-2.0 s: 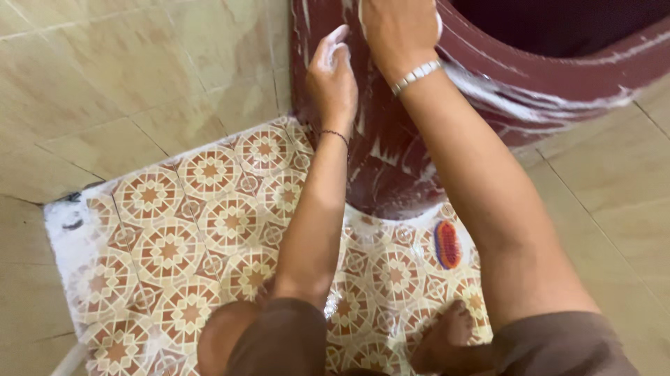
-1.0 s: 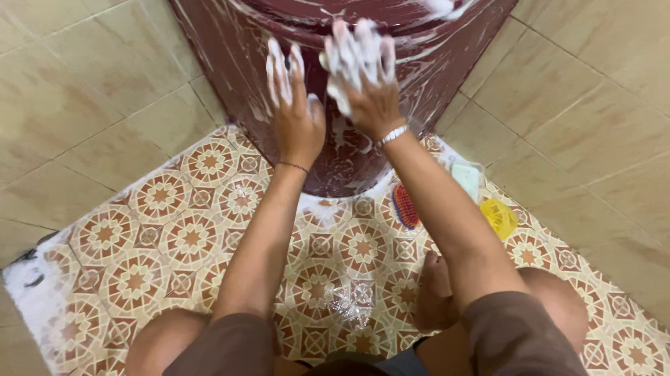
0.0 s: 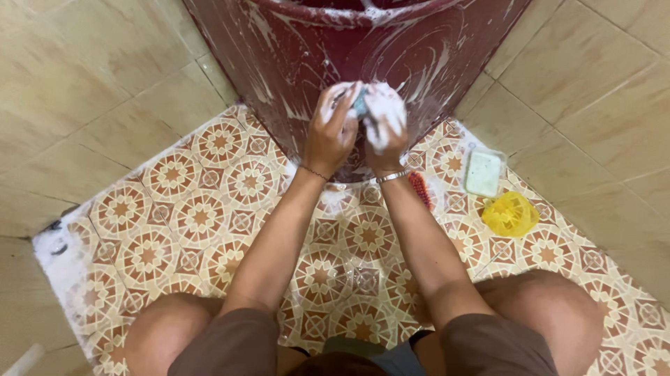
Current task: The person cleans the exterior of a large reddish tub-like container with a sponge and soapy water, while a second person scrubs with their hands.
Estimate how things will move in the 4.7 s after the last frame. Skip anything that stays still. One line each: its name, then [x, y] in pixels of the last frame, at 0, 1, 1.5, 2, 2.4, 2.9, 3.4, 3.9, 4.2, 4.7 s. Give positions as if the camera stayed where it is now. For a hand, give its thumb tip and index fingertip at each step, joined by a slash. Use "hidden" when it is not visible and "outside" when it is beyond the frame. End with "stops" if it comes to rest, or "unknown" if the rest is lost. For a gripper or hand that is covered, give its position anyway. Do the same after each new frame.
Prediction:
soapy yellow and green sponge: [363, 102] [332, 72] [300, 110] [277, 132] [274, 84] [298, 164] [358, 75] [331, 176] [308, 113] [366, 150]
left hand: [351, 111]/[353, 85] [342, 81]/[322, 66] [302, 122]/[286, 108] [285, 139]/[269, 127] [291, 101]/[267, 86] [308, 167]/[298, 160] [373, 102]/[363, 81] [313, 173]/[322, 175] [346, 130]/[325, 115] [357, 166]/[376, 153]
right hand: [365, 108]/[367, 95] [387, 85]/[401, 70] [367, 114]/[375, 100] [329, 154]/[328, 143] [331, 164]/[329, 161] [336, 170]/[329, 167] [361, 177]/[359, 170] [369, 177]/[363, 173] [367, 174]/[364, 171] [394, 186]/[389, 181]

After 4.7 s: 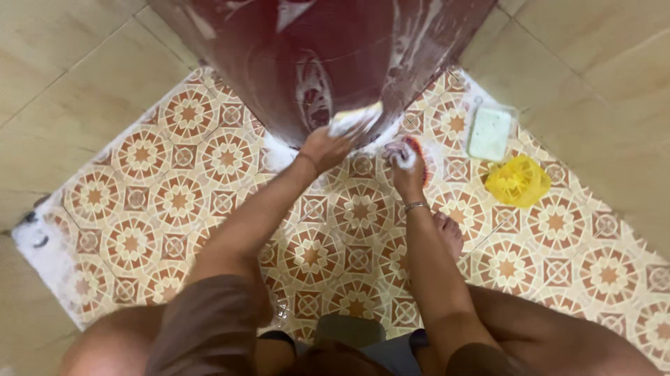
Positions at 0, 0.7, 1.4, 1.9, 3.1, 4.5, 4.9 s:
soapy yellow and green sponge: [357, 118] [295, 72] [347, 151] [357, 159] [432, 19] [375, 65] [418, 10]
left hand: [348, 138]/[370, 121] [326, 104]/[321, 81] [319, 161]/[334, 158] [263, 183]/[287, 172] [265, 93]/[244, 39] [258, 107]/[249, 79] [246, 106]/[245, 82]
right hand: [393, 155]/[387, 150] [390, 154]/[383, 148] [389, 161]/[387, 154] [355, 159]/[363, 156] [442, 27]/[451, 8] [380, 80]/[387, 69] [392, 49]/[402, 26]

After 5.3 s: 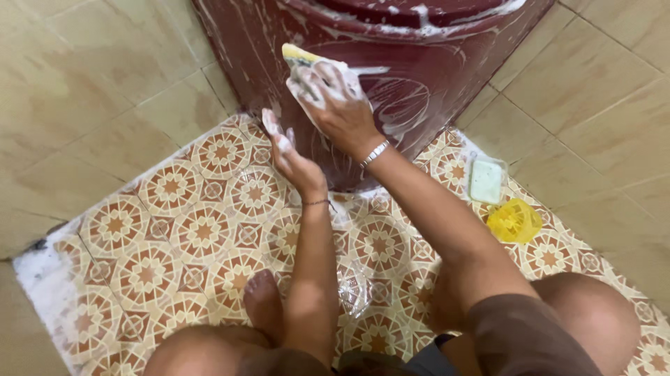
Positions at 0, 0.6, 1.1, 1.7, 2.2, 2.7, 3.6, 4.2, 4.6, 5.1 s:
soapy yellow and green sponge: [312, 65] [451, 38] outside [410, 161] [443, 88] [417, 145] [404, 169] [428, 123] [411, 142] [371, 141]
left hand: [277, 137]/[272, 113] [394, 101]/[401, 69] [460, 16]/outside [487, 5]/[481, 12] [484, 15]/[478, 21] unknown
right hand: [315, 101]/[298, 82] [441, 71]/[448, 37] outside [408, 158]/[415, 155] [437, 101]/[445, 95] [412, 144]/[416, 144] [397, 169]/[400, 167] [410, 139]/[421, 129] [398, 147]/[405, 146] [358, 150]/[366, 134]

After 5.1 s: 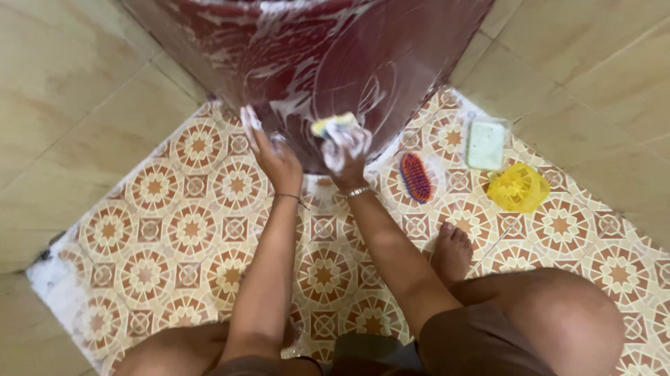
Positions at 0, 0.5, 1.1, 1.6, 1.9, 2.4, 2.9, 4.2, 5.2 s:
soapy yellow and green sponge: [335, 126] [404, 80] [294, 153] [283, 161] [207, 81] [262, 135] [180, 51] [332, 30] [270, 117]
left hand: [274, 137]/[248, 109] [277, 151]/[254, 127] [293, 166]/[287, 151] [277, 157]/[273, 152] [229, 97]/[224, 83] [276, 137]/[269, 132] [204, 57]/[188, 46] [359, 52]/[349, 27] [293, 128]/[292, 125]
right hand: [322, 137]/[326, 120] [385, 97]/[410, 79] [309, 174]/[306, 159] [323, 181]/[314, 162] [324, 182]/[317, 163] [315, 191]/[309, 172] [315, 188]/[307, 169] [338, 179]/[347, 153] [350, 172]/[349, 155]

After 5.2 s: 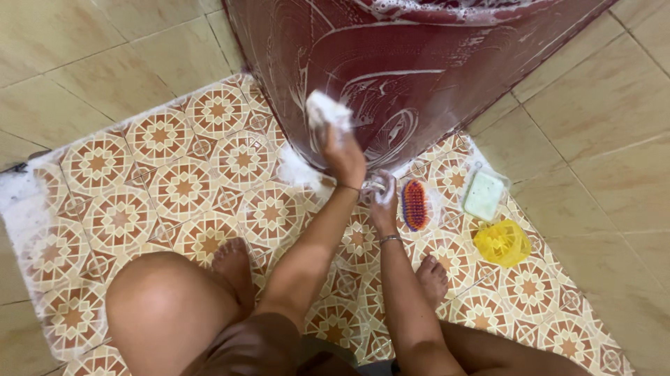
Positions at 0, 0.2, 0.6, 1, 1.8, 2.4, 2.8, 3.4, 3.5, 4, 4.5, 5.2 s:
soapy yellow and green sponge: [328, 111] [369, 92] [335, 166] [355, 171] [414, 127] [428, 133] [395, 167] [404, 177] [401, 180] [370, 192] [316, 184] [299, 164]
left hand: [345, 129]/[345, 125] [371, 115]/[377, 104] [336, 177]/[339, 170] [345, 175]/[346, 167] [322, 179]/[328, 173] [327, 181]/[332, 173] [328, 184]/[333, 176] [319, 193]/[323, 188] [318, 193]/[321, 188] [315, 196]/[318, 193] [309, 185]/[306, 188] [308, 166]/[306, 163]
right hand: [375, 188]/[380, 171] [376, 186]/[381, 172] [371, 194]/[375, 174] [360, 192]/[363, 178] [403, 132]/[431, 127] [423, 142]/[446, 125] [397, 173]/[406, 164] [397, 180]/[405, 177] [394, 183]/[400, 181] [366, 189]/[378, 189] [315, 192]/[320, 187] [343, 199]/[342, 185]

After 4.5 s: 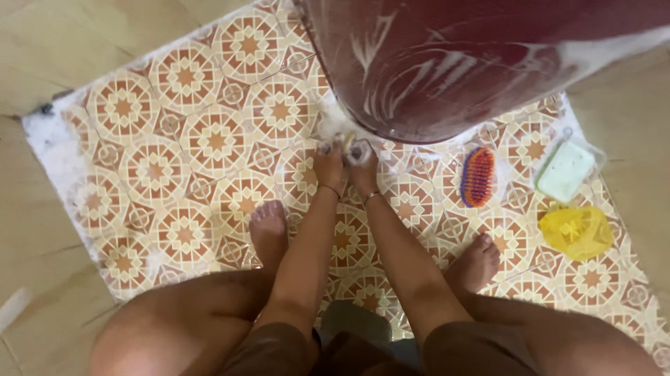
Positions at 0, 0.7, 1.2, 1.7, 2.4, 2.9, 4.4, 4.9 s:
soapy yellow and green sponge: [347, 143] [329, 115] [334, 56] [357, 36] [402, 92] [564, 92] [485, 71] [460, 69]
left hand: [339, 144]/[334, 146] [339, 119]/[337, 114] [351, 73]/[344, 66] [396, 69]/[371, 35] [446, 122]/[413, 91] [500, 133]/[546, 123] [415, 85]/[442, 51] [353, 100]/[356, 85]
right hand: [345, 152]/[351, 147] [377, 163]/[378, 146] [381, 153]/[388, 142] [379, 159]/[385, 147] [404, 165]/[410, 154] [463, 151]/[472, 142] [452, 113]/[488, 93] [429, 101]/[458, 82]

